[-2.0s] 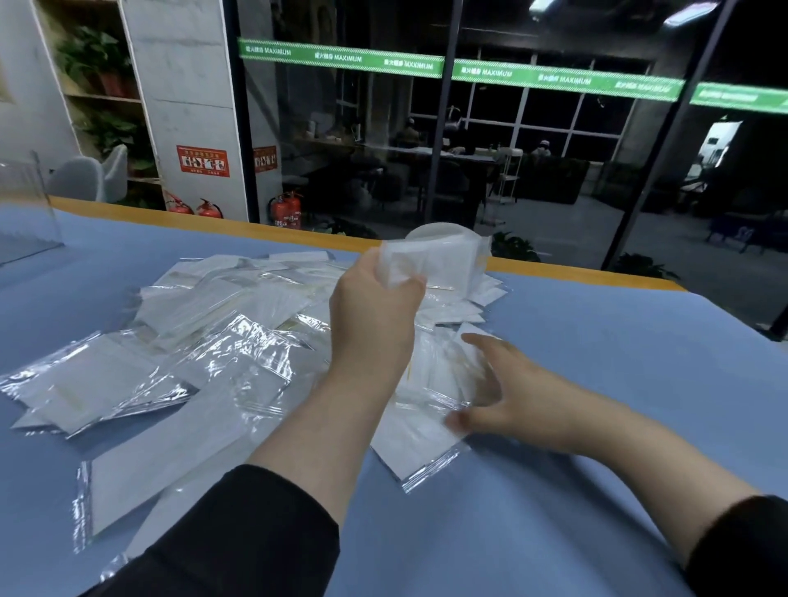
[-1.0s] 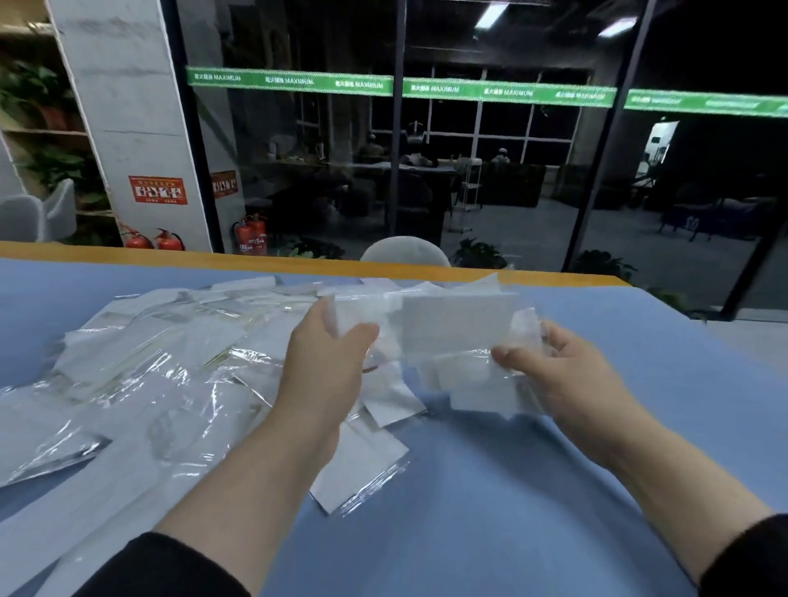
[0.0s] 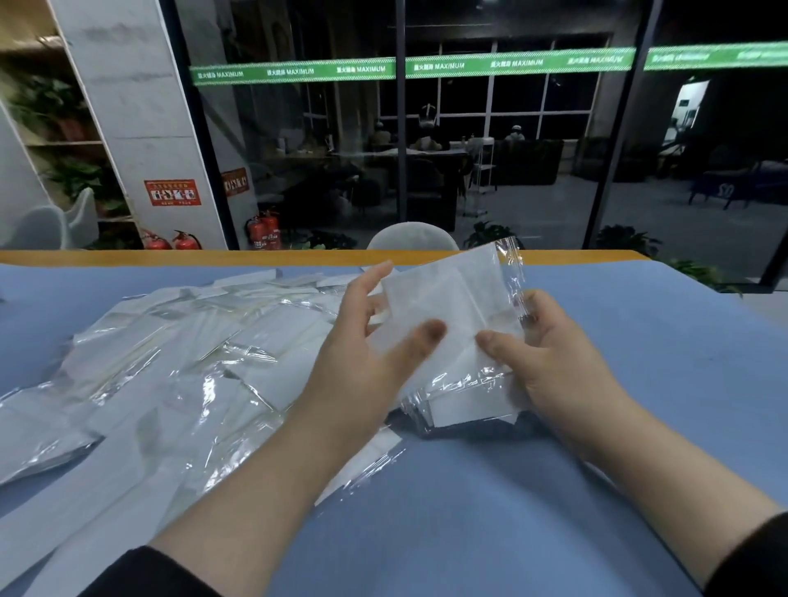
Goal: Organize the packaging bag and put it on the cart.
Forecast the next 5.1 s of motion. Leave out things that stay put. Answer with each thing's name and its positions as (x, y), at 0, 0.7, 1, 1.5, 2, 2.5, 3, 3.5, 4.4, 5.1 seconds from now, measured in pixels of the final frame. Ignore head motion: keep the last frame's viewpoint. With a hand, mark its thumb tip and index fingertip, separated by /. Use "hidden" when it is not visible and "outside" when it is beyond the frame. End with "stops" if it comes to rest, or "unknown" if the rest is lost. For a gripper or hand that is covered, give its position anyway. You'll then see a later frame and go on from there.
stack of white packets in clear bags: (451, 330) (454, 399) (443, 383) (459, 383) (433, 323) (152, 234) (176, 259) (166, 255) (443, 295) (460, 309)
loose bunch of white bagged packets: hidden hidden hidden hidden hidden (295, 345) (306, 355) (338, 302) (556, 318) (574, 321)
left hand: (446, 309)/(407, 259) (415, 312)/(430, 328) (394, 324)/(411, 330) (432, 329)/(441, 347) (419, 341)/(405, 324) (150, 240)/(122, 236) (171, 263)/(151, 272) (168, 259)/(147, 268) (451, 301)/(433, 307) (480, 310)/(464, 304)
right hand: (479, 332)/(489, 313) (471, 406)/(465, 344) (462, 404)/(460, 350) (478, 391)/(472, 368) (439, 350)/(446, 283) (301, 315)/(334, 300) (250, 337)/(296, 302) (341, 259)/(361, 252) (547, 327)/(612, 221) (566, 305)/(631, 226)

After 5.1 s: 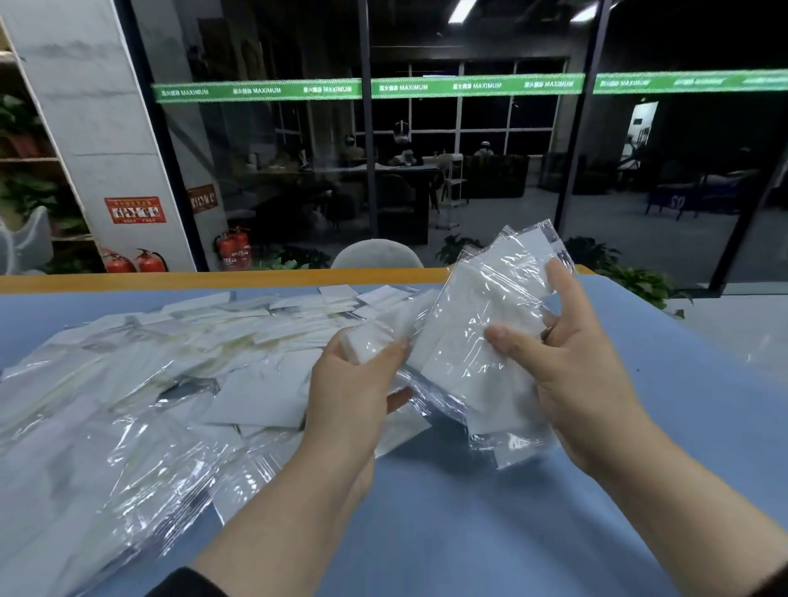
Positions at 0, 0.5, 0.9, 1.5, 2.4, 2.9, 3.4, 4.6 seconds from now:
stack of white packets in clear bags: (392, 335) (422, 330) (430, 328) (398, 319) (384, 310) (433, 376) (432, 387) (451, 398)
loose bunch of white bagged packets: (492, 345) (487, 364) (491, 370) (484, 372) (423, 421) hidden hidden hidden
left hand: (409, 336)/(397, 329) (441, 356)/(431, 323) (436, 354)/(424, 322) (422, 346)/(419, 317) (373, 328)/(359, 296) (411, 345)/(419, 341) (371, 304)/(400, 334) (401, 312)/(401, 366)
right hand: (486, 329)/(545, 252) (479, 317)/(495, 280) (547, 300)/(586, 263) (492, 330)/(492, 344) (469, 415)/(446, 397) (466, 419)/(478, 323) (444, 417)/(458, 344) (457, 413)/(466, 358)

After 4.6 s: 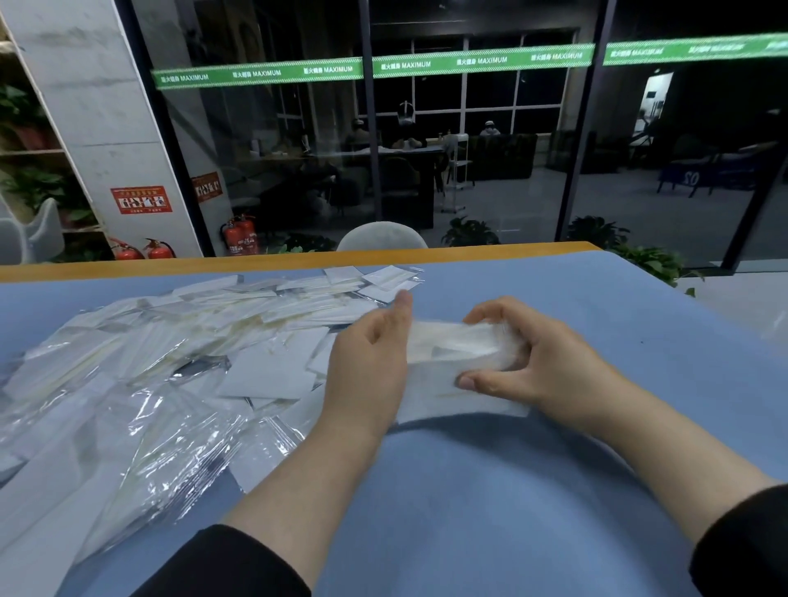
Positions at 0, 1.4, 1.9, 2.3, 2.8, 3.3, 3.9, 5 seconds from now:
stack of white packets in clear bags: (456, 367) (453, 370) (453, 369) (455, 382) outside hidden hidden hidden
left hand: (405, 283)/(407, 338) (409, 315)/(413, 324) (401, 304)/(420, 322) (409, 304)/(436, 316) outside unknown
right hand: (462, 382)/(471, 328) (464, 391)/(467, 309) (459, 387)/(453, 334) (464, 405)/(444, 346) outside unknown

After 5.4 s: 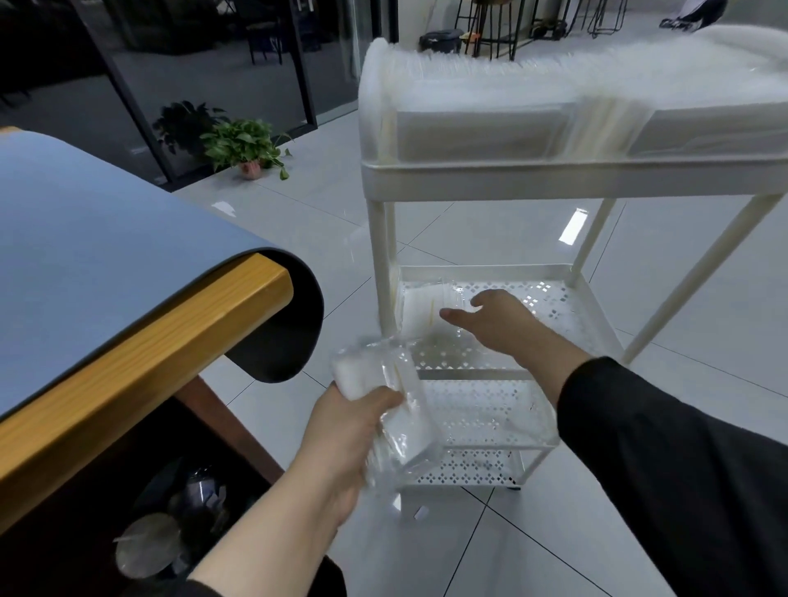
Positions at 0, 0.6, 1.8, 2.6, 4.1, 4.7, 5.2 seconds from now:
stack of white packets in clear bags: (388, 406) (379, 381) (393, 398) (391, 399) (432, 427) (500, 398) (517, 319)
thin stack of white bagged packets: (427, 313) (423, 307) (431, 310) (416, 316) (408, 313) stops
left hand: (397, 399)/(396, 384) (388, 378)/(386, 342) (398, 397)/(399, 367) (403, 396)/(397, 364) (440, 415)/(447, 401) (502, 377)/(500, 366) (495, 324)/(475, 293)
right hand: (442, 309)/(470, 314) (415, 322)/(446, 319) (420, 329)/(429, 317) (420, 314)/(417, 299) (458, 421)/(443, 385) (495, 430)/(510, 358) (534, 343)/(515, 285)

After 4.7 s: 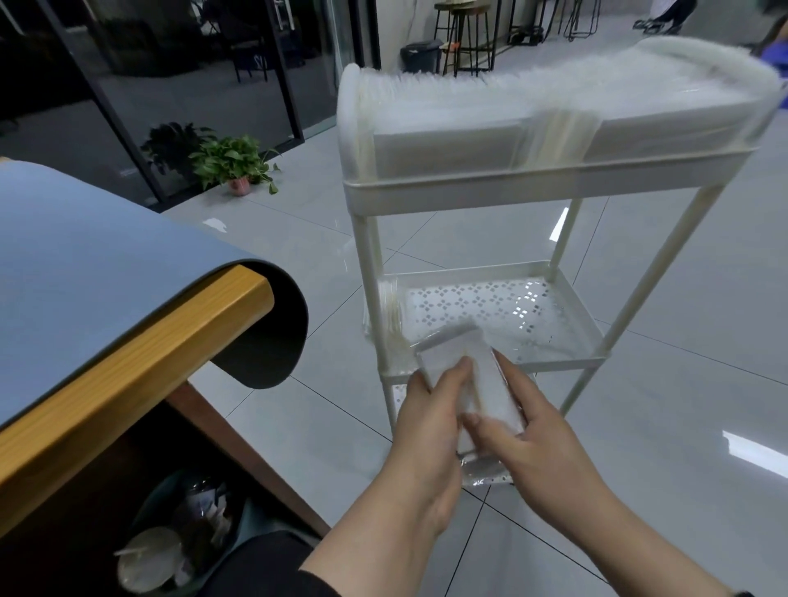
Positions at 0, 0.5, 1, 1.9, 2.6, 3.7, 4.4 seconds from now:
stack of white packets in clear bags: (472, 388) (490, 315) (496, 319) (424, 305) stops
left hand: (471, 368)/(471, 358) (468, 320)/(450, 293) (470, 299)/(459, 291) (380, 299)/(382, 299) (370, 310)/(374, 283) (386, 324)/(383, 288) (366, 320)/(375, 292)
right hand: (468, 417)/(478, 350) (508, 336)/(487, 283) (500, 341)/(489, 291) (414, 303)/(442, 279) (414, 328)/(426, 297) (410, 348)/(445, 286) (421, 336)/(447, 291)

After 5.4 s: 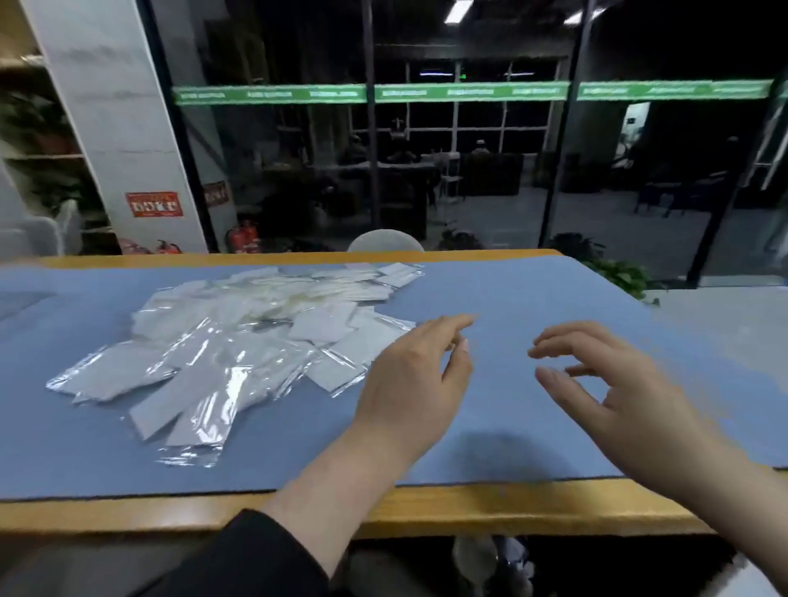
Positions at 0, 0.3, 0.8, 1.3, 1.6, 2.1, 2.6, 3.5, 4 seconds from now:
few white packets in clear bags: (376, 335) (376, 335) (376, 335) (375, 340) (383, 333) (374, 325) (364, 289) (362, 324) (367, 324)
left hand: (462, 342)/(470, 319) (334, 299)/(341, 289) (354, 333)/(349, 323) (354, 326)/(340, 308) (377, 335)/(375, 300) (370, 301)/(360, 286) (347, 274)/(335, 254) (321, 262)/(332, 295) (340, 280)/(343, 283)
right hand: (546, 370)/(528, 363) (373, 325)/(388, 302) (355, 346)/(362, 313) (367, 350)/(378, 302) (367, 354)/(374, 301) (365, 334)/(359, 287) (369, 305)/(368, 297) (366, 326)/(369, 318) (372, 317)/(368, 311)

